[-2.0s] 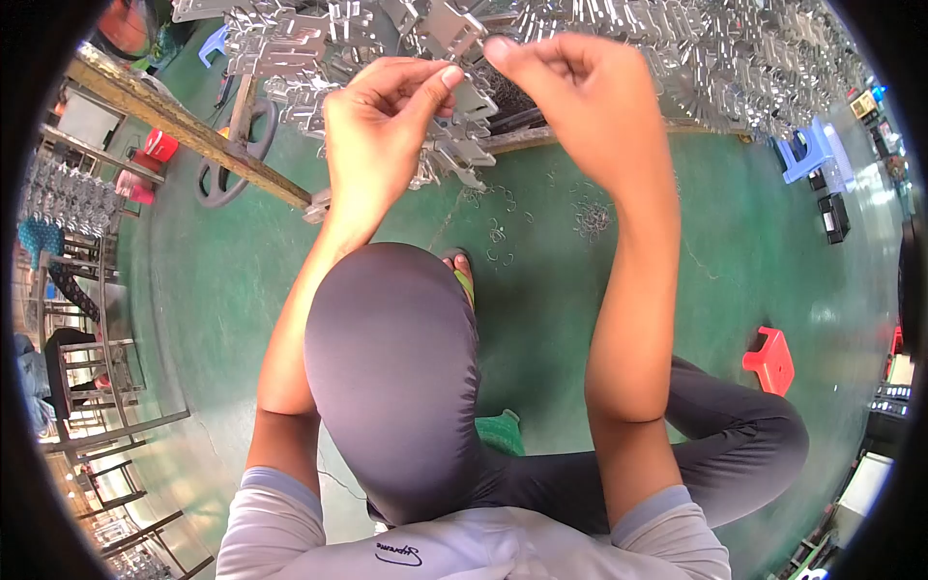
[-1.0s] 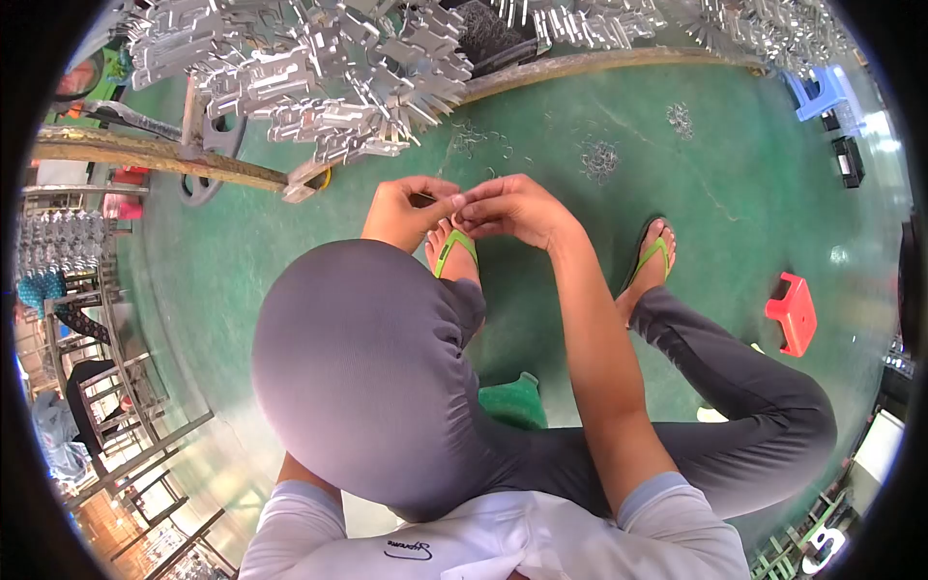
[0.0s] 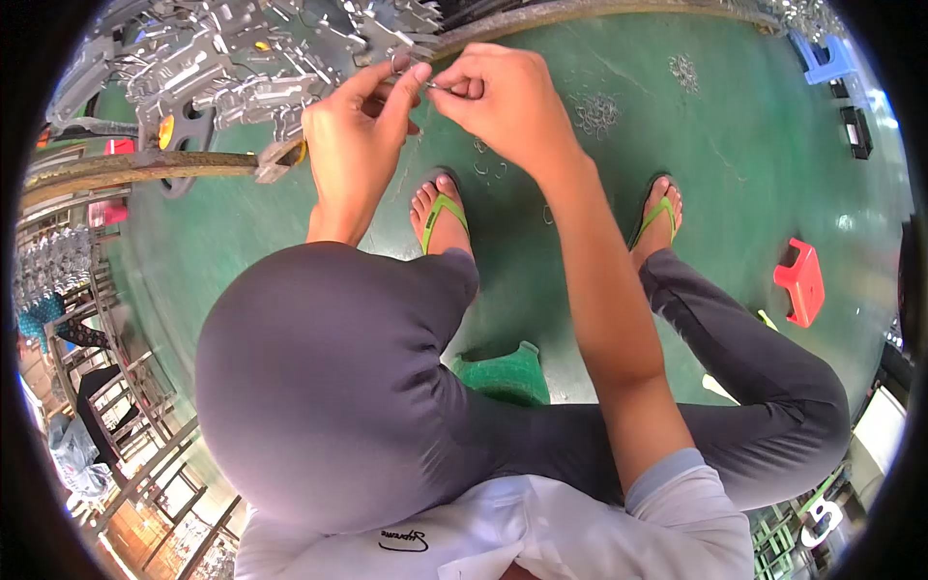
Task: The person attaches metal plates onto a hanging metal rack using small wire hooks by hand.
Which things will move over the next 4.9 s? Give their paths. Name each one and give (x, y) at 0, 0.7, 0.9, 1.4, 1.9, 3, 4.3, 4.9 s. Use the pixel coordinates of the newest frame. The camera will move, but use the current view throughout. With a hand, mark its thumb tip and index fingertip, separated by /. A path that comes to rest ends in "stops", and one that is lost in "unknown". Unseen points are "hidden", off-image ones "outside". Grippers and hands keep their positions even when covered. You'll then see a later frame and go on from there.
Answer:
silver metal plate: (420, 81) (394, 85) (396, 91) (400, 96) (401, 98) (430, 94) (403, 78) (387, 70)
small wire hook: hidden hidden hidden (483, 170) (433, 94) (430, 114) (401, 113) hidden
left hand: (422, 75)/(404, 67) (385, 80)/(384, 72) (385, 84)/(383, 81) (386, 86)/(385, 80) (384, 89)/(385, 81) (428, 129)/(429, 115) (411, 112)/(409, 115) (353, 108)/(370, 99)
right hand: (433, 94)/(444, 79) (500, 169)/(506, 166) (496, 148)/(500, 145) (503, 171)/(502, 168) (447, 101)/(442, 91) (444, 112)/(441, 113) (400, 90)/(413, 79) (387, 83)/(404, 72)

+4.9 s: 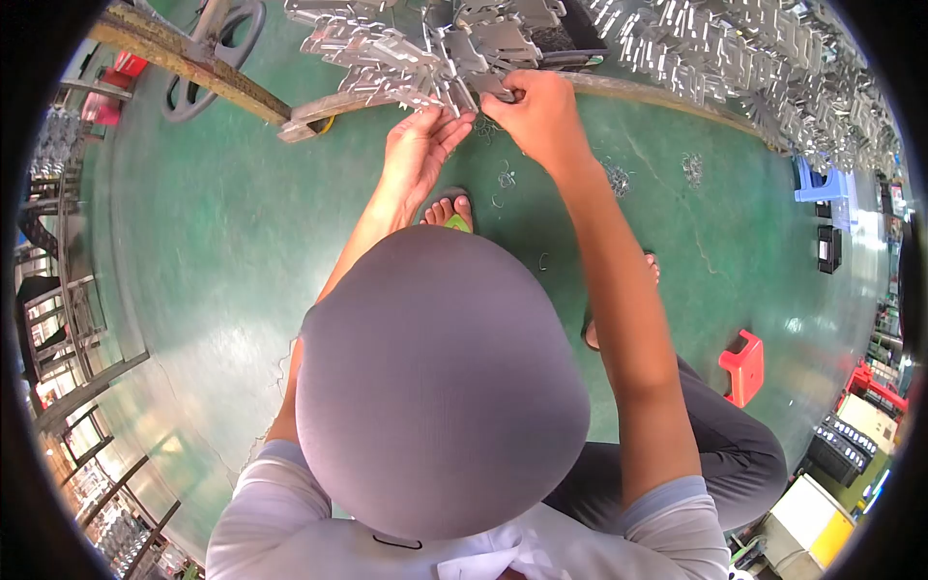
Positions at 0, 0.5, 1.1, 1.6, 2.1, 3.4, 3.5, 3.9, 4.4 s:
silver metal plate: (492, 87) (490, 97) (507, 99) (501, 94) (502, 105) hidden hidden hidden hidden
left hand: (432, 105)/(448, 103) (436, 108)/(450, 105) (447, 113)/(462, 114) (444, 107)/(457, 107) (432, 108)/(445, 106) outside outside outside outside
right hand: (489, 99)/(503, 96) (487, 110)/(500, 102) (506, 107)/(520, 92) (499, 105)/(507, 106) (502, 119)/(522, 119) (529, 199)/(535, 194) (530, 200)/(535, 195) (527, 179)/(547, 165) (663, 92)/(680, 77)

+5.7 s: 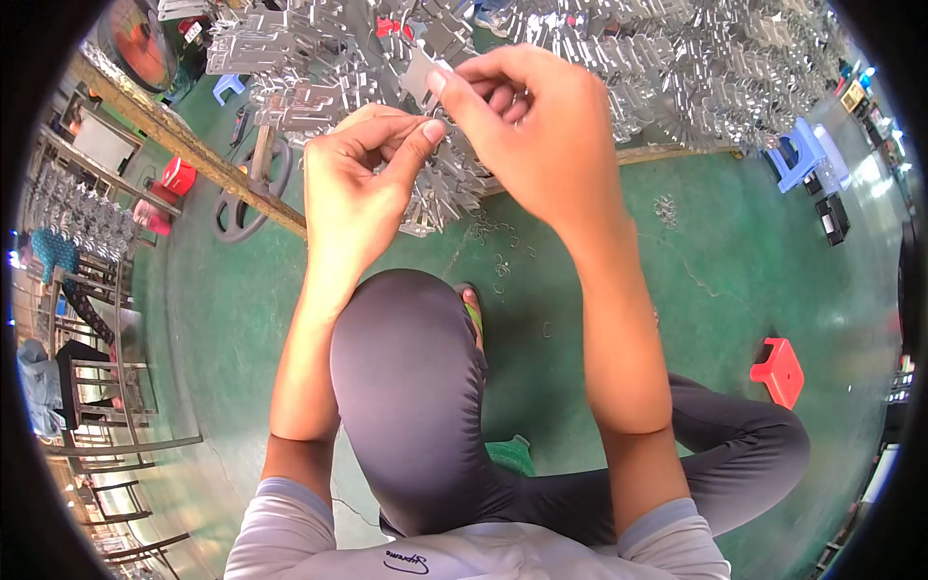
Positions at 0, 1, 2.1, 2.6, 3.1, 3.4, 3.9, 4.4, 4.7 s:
silver metal plate: hidden hidden hidden (480, 234) (479, 229) (491, 221) (491, 234) (469, 218) (462, 228)
small wire hook: (439, 120) (429, 118) (415, 115) hidden hidden hidden hidden hidden hidden
left hand: (435, 132)/(434, 127) (432, 137)/(435, 126) (410, 130)/(413, 126) (430, 131)/(427, 131) (419, 199)/(413, 188) (506, 305)/(506, 303) (476, 226)/(469, 222) (473, 225)/(469, 213) (457, 229)/(455, 220)
right hand: (444, 85)/(470, 86) (456, 86)/(471, 89) (451, 84)/(470, 92) (476, 164)/(500, 137) (491, 236)/(495, 228) (496, 232)/(501, 221) (487, 242)/(496, 231) (495, 273)/(499, 264) (495, 293)/(497, 293)

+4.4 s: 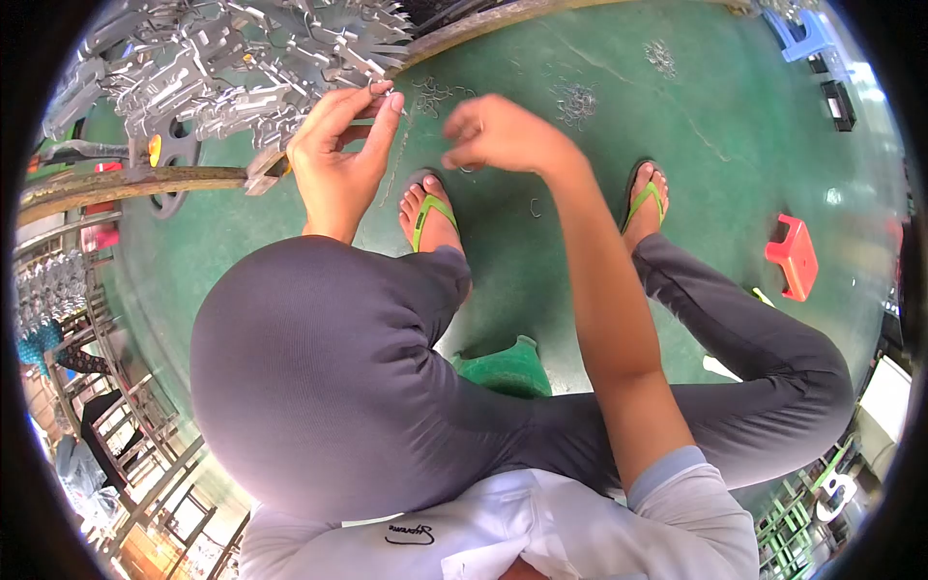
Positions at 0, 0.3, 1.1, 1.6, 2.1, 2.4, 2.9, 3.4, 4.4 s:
silver metal plate: (386, 97) (381, 114) (383, 119) (396, 109) (396, 99) (389, 85) (366, 65) (356, 76) hidden
small wire hook: hidden (462, 151) (407, 128) (396, 132) (396, 120) (391, 109) hidden hidden hidden
left hand: (397, 104)/(386, 89) (374, 117)/(368, 105) (368, 121)/(365, 112) (377, 128)/(371, 116) (406, 130)/(406, 124) (401, 119)/(399, 116) (333, 111)/(353, 102) (338, 114)/(353, 102) (354, 105)/(364, 92)
right hand: (452, 159)/(456, 144) (462, 174)/(465, 173) (410, 131)/(416, 124) (410, 130)/(411, 123) (407, 118)/(417, 107) (394, 97)/(408, 91) (377, 77)/(389, 66) (368, 89)/(383, 76) (406, 101)/(429, 78)

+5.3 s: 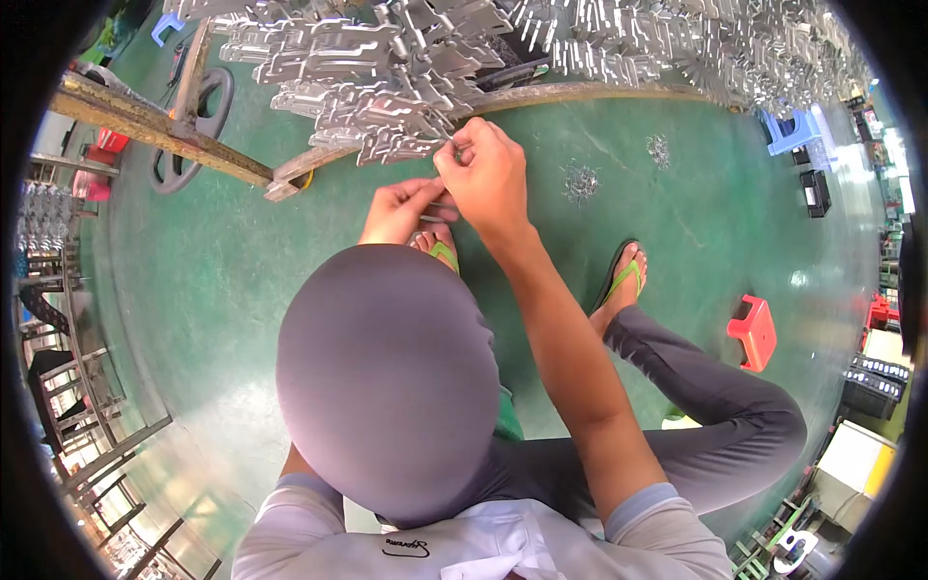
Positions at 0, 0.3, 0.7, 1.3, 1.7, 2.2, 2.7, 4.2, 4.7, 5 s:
silver metal plate: (455, 149) (439, 169) (407, 156) (409, 156) (412, 165) (413, 167) (410, 172) hidden hidden hidden
small wire hook: hidden hidden hidden hidden hidden hidden (476, 178) (331, 52) (337, 15) (383, 32)
left hand: (434, 181)/(447, 185) (424, 179)/(418, 160) (402, 146)/(402, 137) (402, 146)/(399, 136) (406, 152)/(404, 142) (406, 154)/(403, 143) (403, 162)/(403, 149) (299, 65)/(311, 46) (319, 28)/(322, 20) (365, 55)/(368, 39)
right hand: (447, 150)/(462, 146) (444, 183)/(460, 176) (484, 205)/(500, 204) (544, 270)/(551, 266) (527, 263)/(531, 255) (503, 182)/(511, 180) (477, 184)/(487, 180) (384, 71)/(409, 49) (424, 100)/(441, 78) (437, 126)/(451, 102)

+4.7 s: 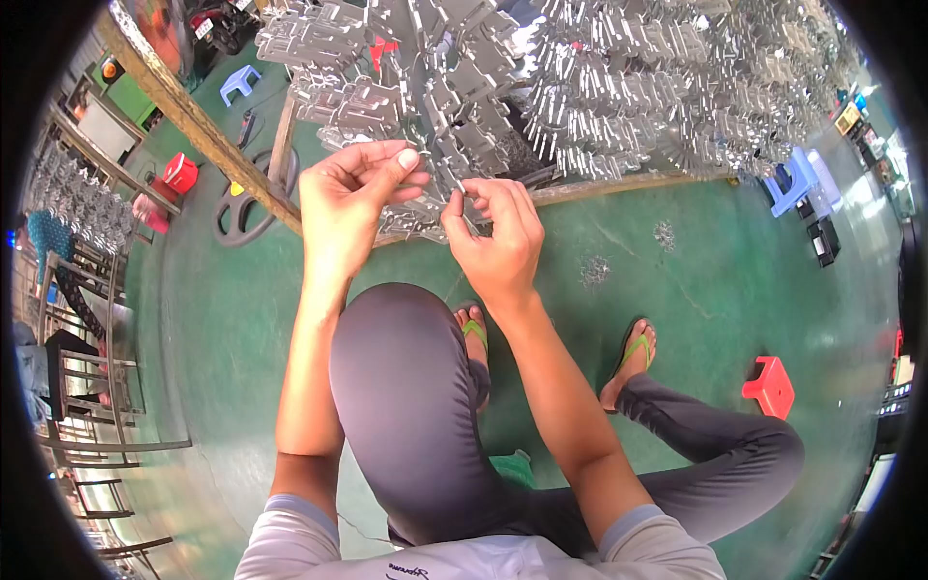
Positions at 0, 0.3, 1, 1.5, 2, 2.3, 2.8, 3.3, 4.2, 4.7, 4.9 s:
small wire hook: (418, 148) (442, 162) (443, 166) (447, 165) (445, 164) (447, 158) (450, 149) (449, 147) (448, 140) stops
left hand: (410, 156)/(408, 148) (433, 174)/(434, 164) (435, 182)/(433, 174) (439, 172)/(433, 171) (437, 171)/(435, 168) (429, 170)/(431, 164) (448, 166)/(446, 157) (443, 166)/(446, 156) (443, 160)/(445, 146) (438, 153)/(442, 141) (440, 153)/(442, 141)
right hand: (462, 200)/(471, 187) (468, 215)/(475, 201) (486, 204)/(493, 190) (481, 217)/(487, 201) (458, 218)/(468, 200) (415, 141)/(444, 130) (460, 125)/(476, 126) (458, 124)/(474, 127) (463, 121)/(481, 124) (466, 120)/(484, 128) (467, 121)/(485, 132)

